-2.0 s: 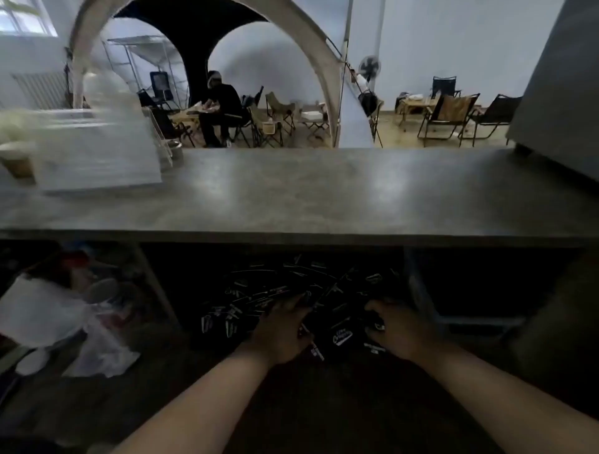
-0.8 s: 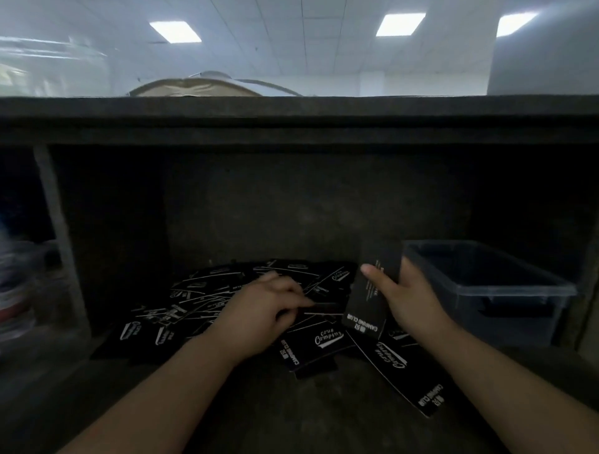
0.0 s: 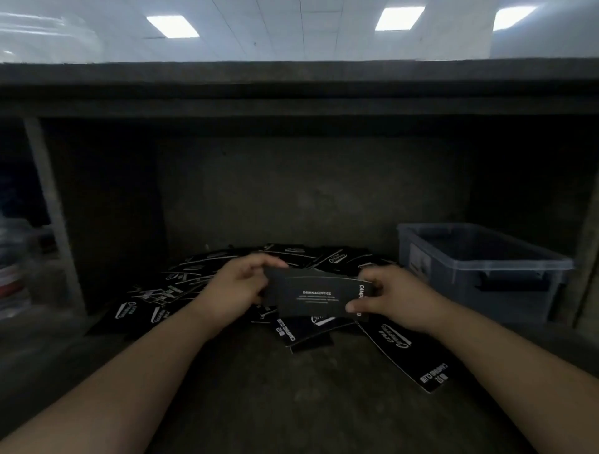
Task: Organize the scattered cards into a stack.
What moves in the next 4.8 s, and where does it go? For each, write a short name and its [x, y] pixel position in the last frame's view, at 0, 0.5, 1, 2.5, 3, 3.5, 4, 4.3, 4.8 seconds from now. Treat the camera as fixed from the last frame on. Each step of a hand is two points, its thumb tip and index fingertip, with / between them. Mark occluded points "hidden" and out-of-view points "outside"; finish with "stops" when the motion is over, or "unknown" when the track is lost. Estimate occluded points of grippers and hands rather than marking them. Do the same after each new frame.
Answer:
stack of black cards: [309, 291] [290, 267] [295, 286] [282, 274] [288, 287] [308, 294] [281, 263] [282, 263] [292, 282]
black printed card: [404, 348] [401, 339] [319, 279] hidden hidden hidden hidden hidden hidden
black printed card: [314, 326] [314, 326] [314, 326] [286, 332] [355, 256] [322, 295] hidden hidden hidden
black printed card: hidden hidden hidden hidden hidden hidden [366, 304] [366, 299] [376, 282]
left hand: [271, 278]/[288, 267] [265, 264]/[275, 252] [304, 295]/[302, 278] [258, 268]/[270, 258] [263, 266]/[281, 269] [276, 269]/[287, 274] [256, 262]/[268, 254] [253, 264]/[267, 255] [265, 280]/[279, 265]
right hand: [344, 310]/[359, 301] [378, 350]/[385, 331] [318, 288]/[328, 284] [312, 340]/[299, 314] [374, 229]/[369, 222] [344, 314]/[351, 296] [337, 294]/[352, 265] [352, 297]/[350, 274] [363, 244]/[371, 235]

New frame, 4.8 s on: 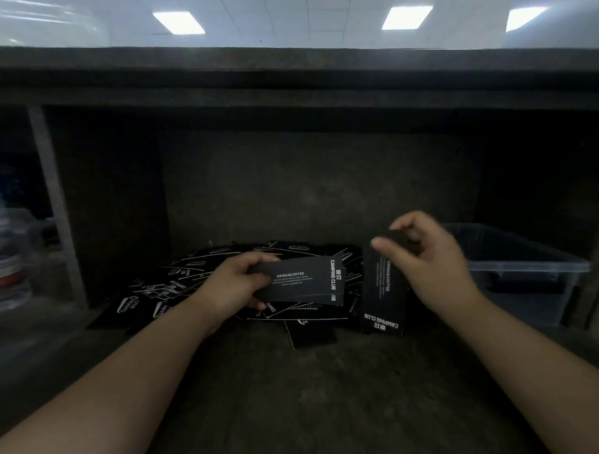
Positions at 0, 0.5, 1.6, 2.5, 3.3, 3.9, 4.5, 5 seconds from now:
stack of black cards: [298, 280] [303, 286] [291, 268] [302, 282] [289, 270] [310, 285] [274, 250] [275, 247]
black printed card: [385, 281] [326, 277] hidden hidden hidden hidden hidden hidden
black printed card: hidden hidden [350, 250] [330, 289] hidden hidden hidden hidden
black printed card: hidden hidden hidden hidden [366, 301] [326, 284] hidden hidden
black printed card: hidden hidden hidden hidden [299, 294] [299, 294] [299, 294] [319, 290]
left hand: [270, 277]/[284, 262] [285, 256]/[291, 266] [257, 262]/[269, 235] [283, 262]/[292, 258] [270, 260]/[274, 252] [293, 277]/[295, 266] [245, 242]/[248, 232] [246, 241]/[249, 233]
right hand: [372, 242]/[381, 233] [349, 302]/[359, 297] [369, 272]/[367, 262] [357, 315]/[362, 304] [375, 260]/[371, 261] [342, 302]/[357, 280] [319, 301]/[303, 273] [342, 280]/[332, 275]

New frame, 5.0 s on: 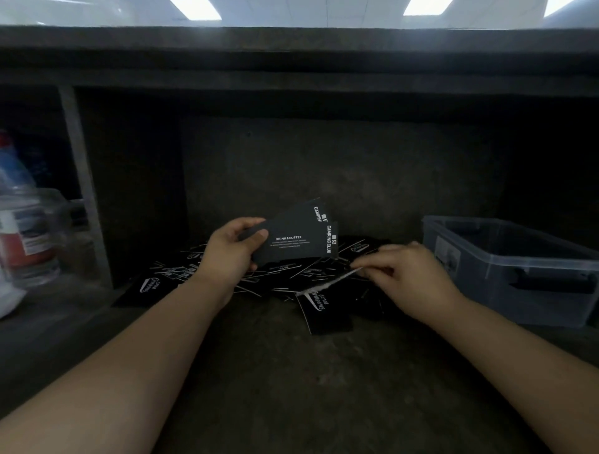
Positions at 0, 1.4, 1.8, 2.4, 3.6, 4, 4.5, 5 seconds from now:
stack of black cards: [293, 235] [317, 253] [310, 243] [308, 246] [312, 263] [312, 269] [300, 271] [317, 275]
black printed card: [337, 279] [320, 251] hidden hidden hidden hidden hidden hidden
black card with white logo: [324, 311] [324, 311] [324, 303] [352, 294] [410, 246] [375, 270] [361, 274] [367, 224]
left hand: [265, 228]/[268, 219] [291, 249]/[301, 235] [282, 244]/[290, 231] [281, 246]/[290, 234] [290, 254]/[303, 245] [294, 256]/[309, 246] [311, 249]/[314, 251] [299, 265]/[311, 257]
right hand: [360, 270]/[350, 265] [347, 280]/[362, 250] [327, 319]/[317, 293] [349, 289]/[335, 276] [430, 197]/[421, 217] [375, 288]/[372, 273] [370, 286]/[372, 274] [386, 254]/[371, 245]

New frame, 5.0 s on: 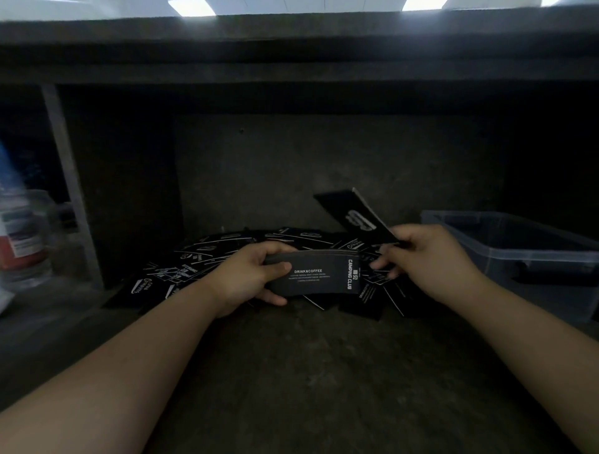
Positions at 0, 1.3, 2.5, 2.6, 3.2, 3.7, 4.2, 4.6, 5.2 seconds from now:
stack of black cards: [311, 273] [306, 262] [305, 260] [306, 262] [311, 263] [313, 267] [315, 272] [315, 274] [309, 272]
fanned bunch of black cards: hidden hidden hidden hidden hidden [385, 246] [381, 197] [391, 185] [349, 272]
left hand: [292, 263]/[304, 255] [277, 251]/[288, 238] [277, 250]/[275, 223] [278, 252]/[281, 227] [281, 254]/[294, 238] [283, 257]/[297, 241] [285, 264]/[301, 251] [287, 264]/[301, 254] [301, 276]/[306, 258]
right hand: [380, 251]/[365, 242] [366, 278]/[360, 259] [390, 270]/[378, 256] [384, 271]/[376, 255] [397, 269]/[381, 258] [400, 235]/[393, 233] [419, 197]/[407, 195] [431, 194]/[426, 184] [370, 262]/[378, 257]

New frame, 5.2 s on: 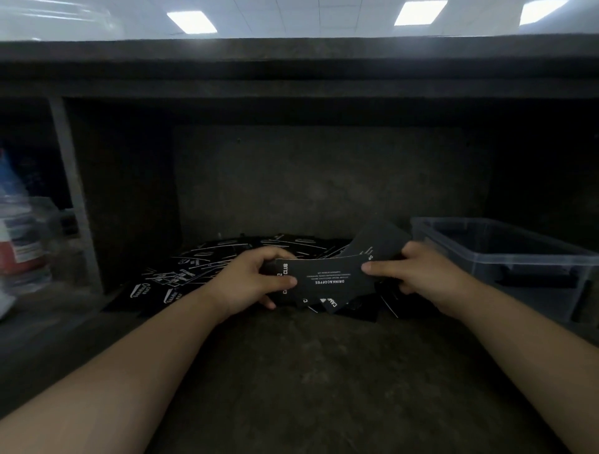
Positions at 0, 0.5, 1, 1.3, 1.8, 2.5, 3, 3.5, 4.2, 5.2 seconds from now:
stack of black cards: [304, 276] [304, 271] [303, 258] [306, 266] [295, 280] [316, 284] [320, 289] [324, 289] [299, 286] [297, 285]
fanned bunch of black cards: [342, 276] [336, 279] [332, 277] [325, 290] [354, 270] [332, 288] hidden hidden hidden hidden
left hand: [296, 279]/[301, 262] [292, 270]/[295, 258] [284, 261]/[283, 250] [288, 269]/[288, 258] [290, 280]/[294, 268] [285, 237]/[290, 257] [301, 291]/[316, 254] [234, 265]/[207, 252] [238, 252]/[224, 259] [226, 228]/[220, 206]
right hand: [362, 266]/[369, 261] [375, 232]/[368, 251] [373, 248]/[367, 248] [358, 284]/[374, 312] [380, 242]/[387, 260] [355, 309]/[363, 306] [341, 302]/[341, 269] [342, 299]/[340, 277] [321, 295]/[323, 281] [320, 288]/[320, 270]

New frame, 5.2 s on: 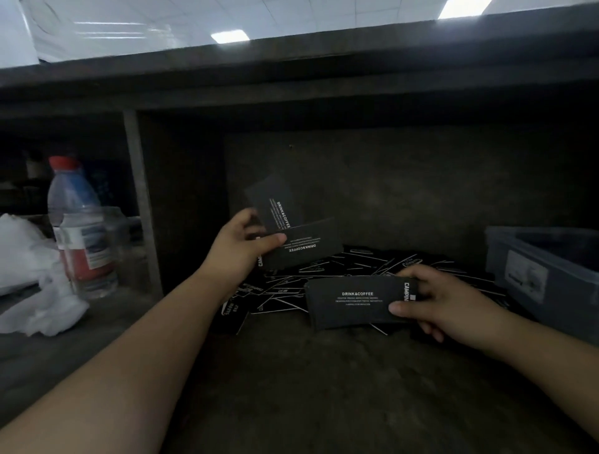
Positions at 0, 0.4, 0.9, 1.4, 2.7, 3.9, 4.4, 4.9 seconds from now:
pair of black cards: [290, 229] [298, 244] [302, 198] [299, 233] [356, 305] hidden hidden hidden
left hand: [284, 238]/[276, 214] [284, 237]/[278, 232] [287, 219]/[279, 203] [282, 210]/[280, 196] [343, 322]/[362, 267] [309, 285]/[307, 250] [269, 222]/[273, 220] [273, 242]/[271, 240]
right hand: [388, 307]/[387, 286] [386, 309]/[384, 285] [388, 307]/[386, 282] [390, 307]/[388, 283] [398, 317]/[391, 285] stops

